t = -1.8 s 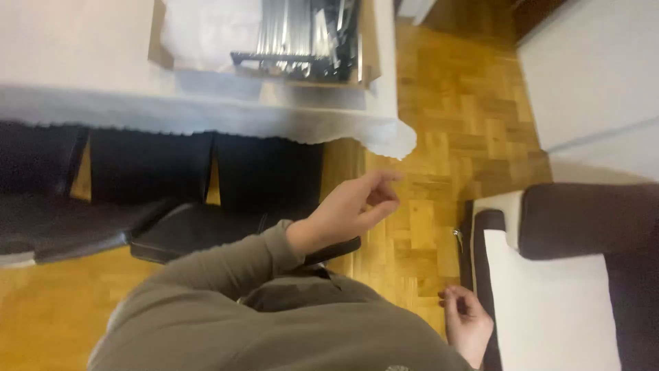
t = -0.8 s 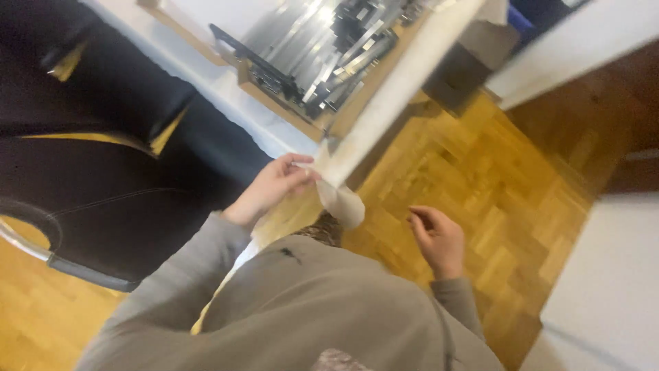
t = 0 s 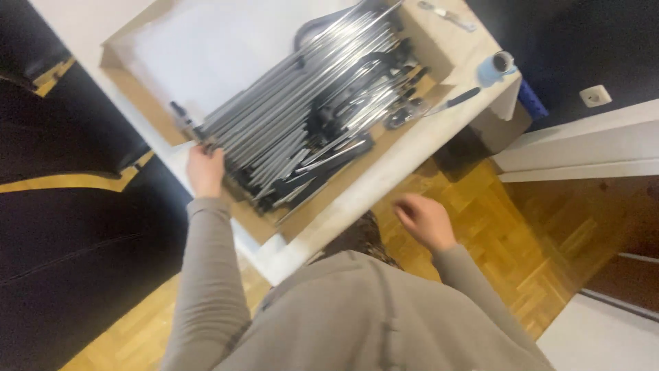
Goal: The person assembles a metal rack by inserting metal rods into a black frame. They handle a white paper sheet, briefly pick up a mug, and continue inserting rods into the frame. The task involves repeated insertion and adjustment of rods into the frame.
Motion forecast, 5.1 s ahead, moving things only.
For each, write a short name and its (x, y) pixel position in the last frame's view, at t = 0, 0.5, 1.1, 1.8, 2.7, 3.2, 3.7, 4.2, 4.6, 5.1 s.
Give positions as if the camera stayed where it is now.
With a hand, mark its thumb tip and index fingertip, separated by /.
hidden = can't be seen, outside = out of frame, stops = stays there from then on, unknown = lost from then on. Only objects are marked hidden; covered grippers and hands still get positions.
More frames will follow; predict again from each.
black plastic frame bar with attached metal rods: (204, 144) (212, 151) (184, 229) (211, 243) (235, 200) (235, 198) (237, 200) (226, 189) (227, 186) (231, 188)
silver metal rod: hidden hidden hidden (320, 8) (309, 103) (320, 95) (314, 89) (316, 81) (313, 84) (310, 72)
left hand: (218, 150)/(204, 148) (215, 152)/(219, 158) (192, 230)/(194, 230) (208, 247)/(203, 239) (236, 202)/(228, 194) (219, 189)/(209, 190) (220, 167)/(204, 165) (201, 157)/(194, 147) (200, 157)/(192, 144) (194, 159)/(191, 144)
right hand: (395, 209)/(396, 204) (411, 29)/(404, 21) (370, 28)/(370, 25) (407, 4)/outside (360, 64)/(367, 56) (323, 76)/(322, 75) (270, 121)/(266, 118) (257, 121)/(253, 116) (258, 122)/(252, 120) (258, 121)/(256, 114)

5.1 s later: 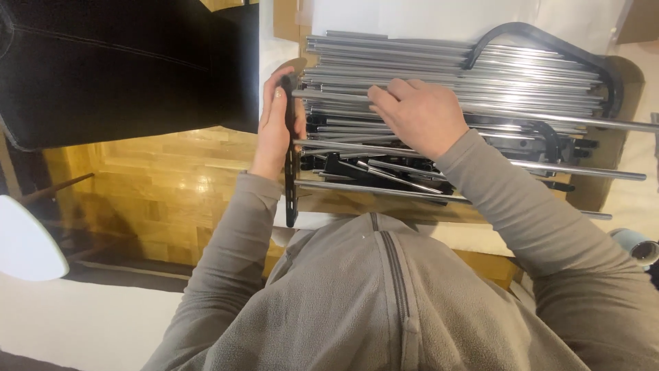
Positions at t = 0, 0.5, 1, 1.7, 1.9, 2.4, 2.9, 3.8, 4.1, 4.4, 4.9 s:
black plastic frame bar with attached metal rods: (291, 149) (288, 170) (287, 180) (297, 184) (295, 182) (270, 184) (266, 201) (304, 126) (299, 116) (301, 121) (287, 102)
silver metal rod: (474, 109) (478, 128) (484, 134) (492, 114) (498, 131) (477, 120) (463, 138) (484, 49) (430, 54) (441, 61) (429, 19)
left hand: (283, 91)/(293, 70) (266, 98)/(293, 85) (276, 109)/(300, 97) (285, 105)/(309, 94) (284, 102)/(307, 91) (214, 41)/(268, 122) (234, 87)/(272, 154) (294, 132)/(321, 157) (291, 119)/(315, 143) (291, 121)/(317, 145) (274, 109)/(303, 127)
right hand: (374, 102)/(379, 97) (369, 120)/(360, 104) (372, 125)/(375, 133) (366, 122)/(403, 116) (359, 121)/(399, 135) (361, 137)/(410, 129) (366, 167)/(429, 161) (343, 50)/(388, 69) (347, 133)/(358, 121) (346, 152)/(372, 149) (336, 137)/(358, 136)

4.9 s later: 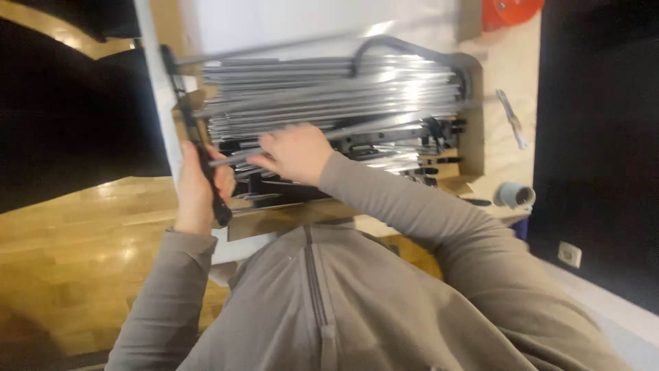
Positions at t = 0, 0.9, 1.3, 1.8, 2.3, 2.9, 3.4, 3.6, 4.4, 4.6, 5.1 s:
black plastic frame bar with attached metal rods: (194, 134) (122, 127) (109, 149) (127, 114) (121, 108) (133, 126) (142, 131) (149, 123) (139, 133) (139, 133) (164, 128)
silver metal rod: (309, 41) (121, 38) (94, 58) (93, 31) hidden hidden hidden hidden hidden hidden (342, 3)
silver metal rod: hidden hidden hidden (347, 116) (343, 136) (342, 141) (339, 139) (351, 154) (361, 146) (367, 150) (381, 157)
left hand: (182, 143)/(217, 155) (105, 128)/(145, 136) (92, 149)/(130, 153) (116, 122)/(153, 133) (115, 107)/(152, 126) (116, 127)/(169, 145) (123, 129)/(177, 152) (127, 117)/(187, 144) (127, 132)/(179, 150) (127, 130)/(180, 151) (165, 154)/(215, 164)
right hand: (251, 157)/(273, 152) (318, 114)/(318, 108) (314, 115)/(317, 108) (311, 133)/(305, 124) (307, 148)/(297, 136) (314, 163)/(292, 147) (324, 163)/(309, 138) (317, 165)/(343, 191) (319, 171)/(348, 150) (321, 176)/(349, 157) (321, 183)/(344, 173)

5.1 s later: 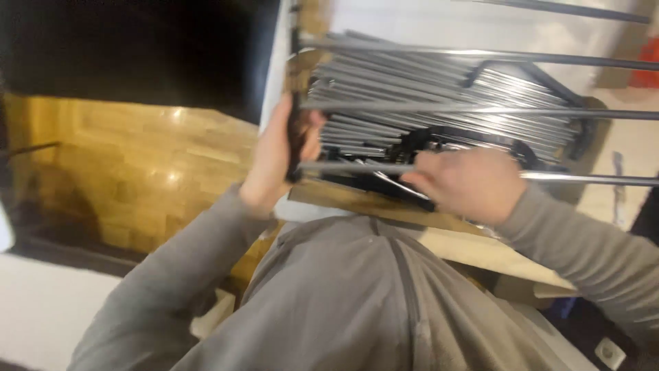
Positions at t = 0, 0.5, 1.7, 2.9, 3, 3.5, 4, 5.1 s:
black plastic frame bar with attached metal rods: (295, 74) (256, 133) (270, 117) (258, 131) (248, 133) (334, 173) (352, 219) (313, 72)
silver metal rod: (525, 4) (413, 30) hidden (419, 46) (399, 23) (421, 9) outside outside
silver metal rod: (484, 174) (482, 194) (463, 200) (425, 188) (412, 172) (610, 178) (636, 156) (635, 59)
left hand: (285, 98)/(323, 123) (250, 151)/(280, 198) (272, 137)/(291, 199) (258, 143)/(277, 147) (249, 145)/(269, 147) (353, 177)/(357, 151) (327, 158)/(331, 107) outside
right hand: (410, 177)/(435, 176) (386, 215)/(409, 207) (414, 214)/(457, 205) (392, 196)/(407, 190) (462, 202)/(468, 200) (599, 167)/(550, 204) (531, 156)/(491, 208) (598, 36)/(551, 88)

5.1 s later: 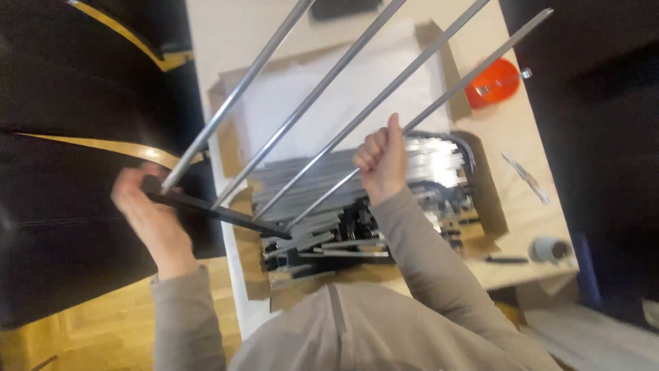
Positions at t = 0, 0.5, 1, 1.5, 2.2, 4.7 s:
black plastic frame bar with attached metal rods: (227, 215) (213, 261) (126, 336) (146, 347) (173, 362) (159, 369)
silver metal rod: (245, 82) (266, 136) (112, 173) (113, 220) (140, 225) (117, 221)
silver metal rod: (414, 124) (368, 211) (243, 200) (216, 228) (240, 228) (226, 224)
translucent white sheet with two holes: hidden hidden hidden (339, 96) (330, 84) (331, 79)
left hand: (153, 185)/(151, 173) (205, 244)/(222, 235) (98, 332)/(118, 307) (137, 339)/(151, 318) (141, 359)/(158, 335) (130, 368)/(141, 344)
right hand: (395, 116)/(389, 153) (358, 196)/(357, 212) (393, 192)/(390, 188) (424, 83)/(424, 79) (416, 71)/(418, 67) (396, 74)/(398, 55)

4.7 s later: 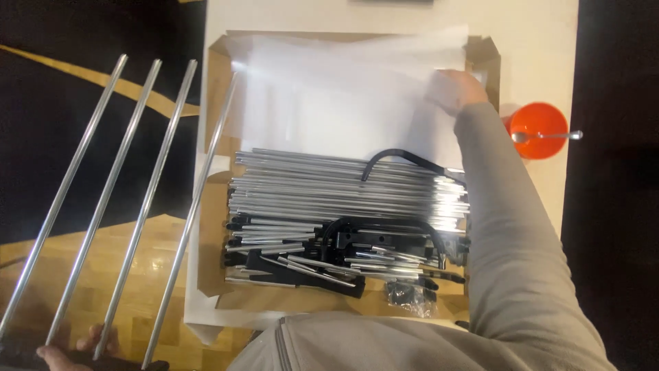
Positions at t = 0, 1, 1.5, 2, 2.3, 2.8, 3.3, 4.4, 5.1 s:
black plastic frame bar with attached metal rods: (72, 358) (15, 362) outside outside outside (7, 310) outside (83, 308) (183, 231)
silver metal rod: (65, 185) outside (9, 202) (36, 199) (91, 192) (110, 173) (78, 180) (159, 190) (284, 164)
silver metal rod: (193, 211) (127, 215) (150, 237) (155, 247) (174, 253) (191, 239) (168, 256) (238, 255) (300, 261)
translucent white sheet with two holes: (352, 80) (449, 125) (429, 174) (418, 217) (402, 213) (401, 216) (393, 230) (388, 263) (399, 306)
left hand: (38, 353)/(62, 325) outside/(5, 333) outside outside outside/(10, 293) outside/(23, 277) outside (65, 284)/(96, 279) (182, 212)/(201, 210)
right hand: (426, 98)/(437, 75) (620, 121)/(606, 120) (571, 175)/(570, 171) (517, 245)/(517, 241) (470, 227)/(482, 215) (356, 162)/(362, 142) (355, 173)/(350, 171) (319, 240)/(329, 219) (320, 252)/(331, 251)

